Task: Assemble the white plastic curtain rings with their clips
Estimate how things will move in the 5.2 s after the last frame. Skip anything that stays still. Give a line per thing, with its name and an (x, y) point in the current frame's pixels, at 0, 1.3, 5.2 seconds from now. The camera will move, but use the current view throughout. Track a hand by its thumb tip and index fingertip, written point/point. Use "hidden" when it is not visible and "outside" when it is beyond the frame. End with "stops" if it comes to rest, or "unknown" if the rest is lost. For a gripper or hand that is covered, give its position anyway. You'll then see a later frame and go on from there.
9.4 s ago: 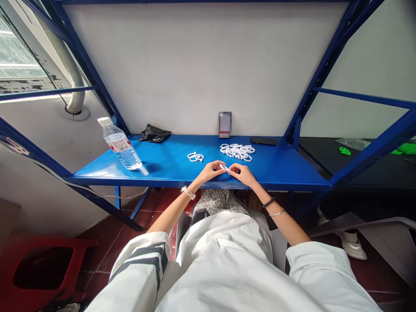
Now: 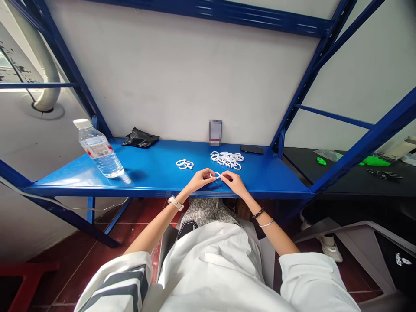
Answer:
left hand: (217, 178)/(215, 176) (218, 179)/(217, 173) (210, 217)/(213, 213)

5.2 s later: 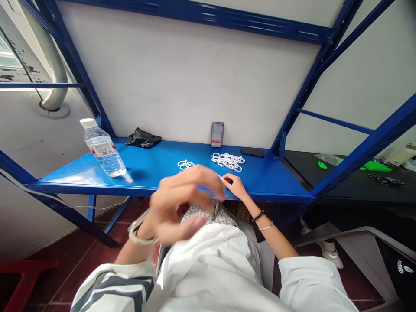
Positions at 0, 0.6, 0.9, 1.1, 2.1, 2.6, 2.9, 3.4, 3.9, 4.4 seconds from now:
left hand: (212, 216)/(215, 212) (219, 181)/(217, 178) (220, 179)/(217, 179) (221, 178)/(217, 181) (219, 177)/(218, 176) (221, 183)/(219, 177) stops

